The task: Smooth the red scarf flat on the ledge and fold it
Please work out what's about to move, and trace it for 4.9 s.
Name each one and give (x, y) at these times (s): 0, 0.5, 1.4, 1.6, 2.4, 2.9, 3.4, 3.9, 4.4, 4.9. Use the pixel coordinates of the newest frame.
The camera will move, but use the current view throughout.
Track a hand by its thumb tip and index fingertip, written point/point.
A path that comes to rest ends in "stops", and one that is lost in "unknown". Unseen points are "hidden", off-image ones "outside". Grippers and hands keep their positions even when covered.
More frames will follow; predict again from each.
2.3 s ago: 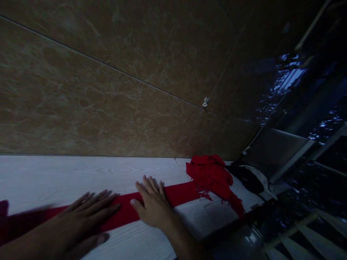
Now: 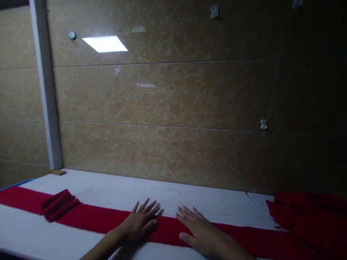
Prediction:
long red scarf: (117, 222) (124, 219) (167, 229) (169, 228) (171, 229) (166, 228) stops
left hand: (158, 221)/(162, 208) (154, 227)/(160, 211) (152, 228)/(158, 211) (153, 229)/(158, 212) (154, 227)/(159, 211) stops
right hand: (180, 237)/(175, 215) (172, 234)/(168, 214) (189, 237)/(184, 216) (202, 238)/(195, 218) (204, 210)/(199, 193) (191, 235)/(188, 216) (186, 239)/(185, 213) (186, 242)/(185, 218) stops

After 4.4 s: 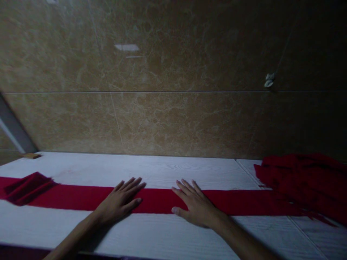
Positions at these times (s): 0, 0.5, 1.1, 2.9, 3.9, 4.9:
long red scarf: (149, 201) (149, 200) (149, 200) (145, 200) (112, 193) (112, 193)
left hand: (142, 200)/(145, 184) (141, 200)/(145, 184) (141, 201)/(145, 184) (142, 200)/(146, 184) (163, 177)/(159, 184) (173, 160)/(166, 171)
right hand: (171, 211)/(172, 189) (171, 211)/(172, 189) (171, 211)/(172, 188) (153, 223)/(162, 229) (174, 199)/(172, 202) (169, 209)/(169, 192)

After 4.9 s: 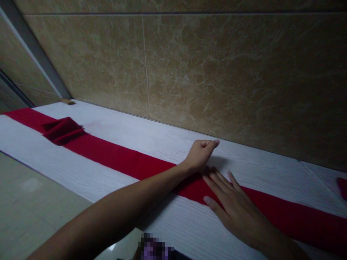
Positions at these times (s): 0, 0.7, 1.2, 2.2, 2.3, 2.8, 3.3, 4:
left hand: (220, 140)/(206, 151) (220, 158)/(210, 161) (221, 162)/(213, 164) (222, 164)/(213, 167) stops

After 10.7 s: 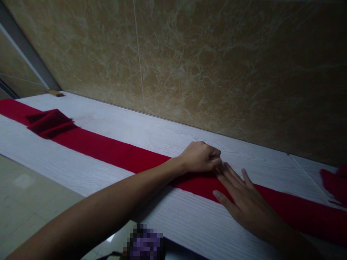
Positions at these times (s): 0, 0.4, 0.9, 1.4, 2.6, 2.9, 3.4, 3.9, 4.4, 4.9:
right hand: (215, 191)/(212, 169) (215, 191)/(212, 168) (217, 191)/(213, 168) (219, 190)/(215, 168) (235, 188)/(226, 167) (230, 191)/(223, 170) (235, 192)/(227, 171) (250, 185)/(242, 166) (255, 189)/(245, 172) (258, 191)/(248, 172)

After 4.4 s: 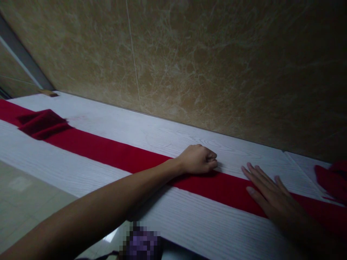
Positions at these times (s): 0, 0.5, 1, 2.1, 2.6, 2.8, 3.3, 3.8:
left hand: (212, 163)/(204, 164) (212, 163)/(204, 164) (211, 163)/(203, 164) (212, 163)/(204, 165) (211, 163)/(204, 166) (212, 163)/(204, 165) (212, 162)/(204, 165) (217, 168)/(208, 169)
right hand: (250, 186)/(241, 169) (254, 188)/(244, 169) (254, 194)/(247, 172) (251, 202)/(239, 179) (251, 200)/(239, 180) (252, 199)/(243, 177) (270, 201)/(262, 188) (286, 217)/(266, 215)

